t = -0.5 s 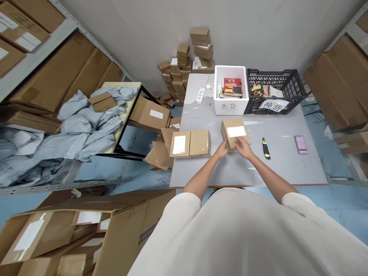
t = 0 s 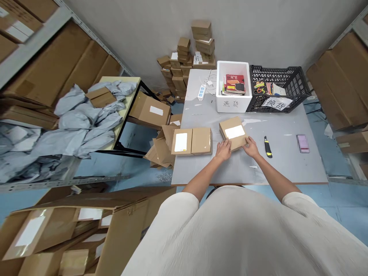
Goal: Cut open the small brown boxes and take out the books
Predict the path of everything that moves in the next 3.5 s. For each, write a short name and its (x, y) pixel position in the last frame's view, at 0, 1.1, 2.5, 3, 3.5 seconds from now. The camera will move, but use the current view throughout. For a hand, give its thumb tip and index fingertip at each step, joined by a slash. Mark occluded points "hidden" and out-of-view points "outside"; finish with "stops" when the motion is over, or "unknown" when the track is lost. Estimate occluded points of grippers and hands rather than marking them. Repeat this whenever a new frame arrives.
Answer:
small brown cardboard box with white labels: (233, 133) (236, 138) (248, 140) (248, 144) (249, 146)
left hand: (230, 151)/(232, 142) (234, 154)/(232, 146) (236, 138)/(231, 132) (234, 145)/(232, 141) (238, 148)/(231, 136)
right hand: (243, 146)/(244, 138) (249, 135)/(247, 128) (264, 138)/(263, 135) (263, 145)/(261, 144) (263, 150)/(265, 138)

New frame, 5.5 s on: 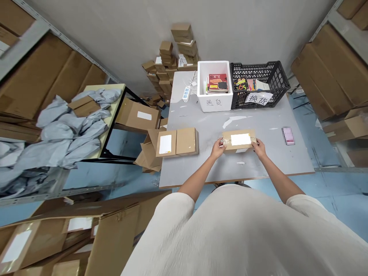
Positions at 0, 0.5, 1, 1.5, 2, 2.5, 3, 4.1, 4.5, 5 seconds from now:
small brown cardboard box with white labels: (239, 140) (234, 134) (238, 133) (234, 133) (231, 137) (232, 140) (231, 140) (235, 140) stops
black and yellow utility knife: (253, 138) (253, 138) (253, 138) (253, 138) (253, 138) (253, 142) (252, 140) (236, 136) (233, 137) (232, 137)
left hand: (227, 145)/(223, 138) (238, 136)/(239, 129) (230, 136)/(231, 130) (241, 135)/(239, 129) (219, 138)/(216, 131) (219, 142)/(216, 138) (218, 142)/(215, 138) (225, 141)/(223, 135) stops
right hand: (252, 141)/(252, 137) (244, 135)/(242, 132) (245, 136)/(251, 128) (248, 133)/(245, 129) (244, 141)/(243, 137) (254, 142)/(254, 138) (250, 146)/(254, 142) (239, 139)/(236, 137) (236, 138)/(234, 137) (236, 137)/(236, 138)

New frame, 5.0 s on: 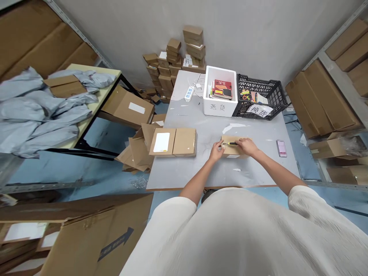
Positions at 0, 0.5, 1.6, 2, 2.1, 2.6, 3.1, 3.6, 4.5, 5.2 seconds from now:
black and yellow utility knife: (234, 143) (237, 145) (238, 146) (240, 146) (242, 147) (261, 149) (262, 150) (260, 151) (262, 155) (263, 155)
left hand: (224, 148)/(223, 140) (223, 149)/(227, 140) (223, 149)/(227, 139) (223, 150)/(228, 141) (223, 149)/(227, 141) (224, 152)/(227, 141) (242, 158)/(246, 151) (240, 157)/(244, 150) (241, 157)/(245, 149) (243, 155)/(246, 146)
right hand: (238, 145)/(236, 145) (241, 145)/(240, 146) (242, 147)/(240, 147) (245, 147)/(243, 148) (247, 148)/(245, 148) (266, 150)/(263, 151) (266, 152)/(262, 152) (263, 154)/(259, 153) (260, 156)/(262, 159) (262, 156)/(262, 158)

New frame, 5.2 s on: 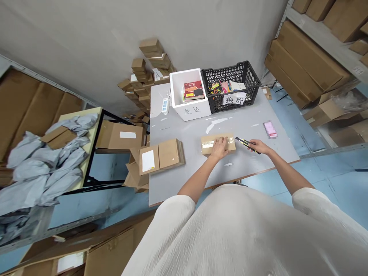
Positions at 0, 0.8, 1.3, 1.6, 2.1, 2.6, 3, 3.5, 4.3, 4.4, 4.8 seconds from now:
black and yellow utility knife: (246, 144) (244, 144) (242, 143) (246, 137) (226, 135) (230, 143) (231, 134) (229, 133) (240, 140) stops
left hand: (228, 149)/(229, 139) (225, 142)/(227, 133) (224, 144)/(227, 134) (224, 144)/(227, 135) (222, 155)/(221, 144) (211, 148)/(214, 144) (226, 147)/(221, 140) (220, 152)/(223, 138) (225, 152)/(227, 144) stops
right hand: (246, 145)/(248, 146) (245, 146)/(241, 141) (245, 145)/(242, 140) (249, 141)/(246, 135) (229, 139)/(227, 136) (231, 147)/(231, 143) (231, 138)/(231, 136) (229, 138)/(229, 135) (241, 141)/(241, 142) (241, 141)/(242, 142) (239, 139)/(237, 139)

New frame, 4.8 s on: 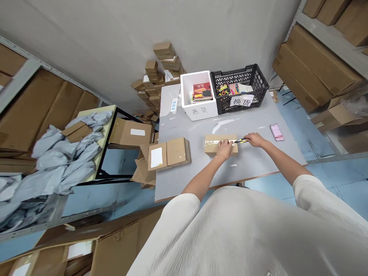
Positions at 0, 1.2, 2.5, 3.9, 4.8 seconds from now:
left hand: (230, 153)/(233, 144) (228, 143)/(230, 132) (218, 155)/(212, 140) (220, 157)/(210, 142) (216, 150)/(214, 140)
right hand: (245, 140)/(243, 140) (249, 148)/(245, 144) (239, 147)/(239, 144) (241, 144)/(242, 143) (239, 135)/(239, 133)

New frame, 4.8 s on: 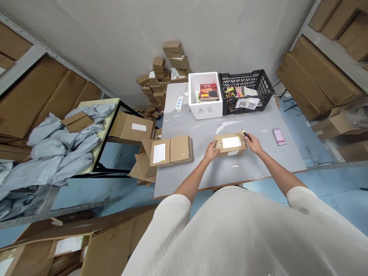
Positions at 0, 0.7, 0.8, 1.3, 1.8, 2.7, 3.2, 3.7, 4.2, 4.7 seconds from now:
black and yellow utility knife: (246, 135) (228, 142) (227, 141) (227, 141) (226, 141) (240, 141) (255, 139) (256, 145) (254, 142) (251, 141)
left hand: (219, 150)/(217, 140) (219, 147)/(218, 140) (219, 147)/(218, 140) (219, 147)/(218, 140) (218, 148)/(218, 140) (218, 148)/(220, 140) (217, 148)/(220, 140) (238, 153)/(239, 143) stops
right hand: (244, 136)/(243, 134) (227, 144)/(226, 143) (228, 144)/(226, 142) (229, 142)/(227, 141) (230, 141)/(229, 142) (243, 140)/(243, 142) (259, 139)/(258, 141) (261, 146)/(258, 146) (257, 143)/(255, 144) (256, 140)/(253, 141)

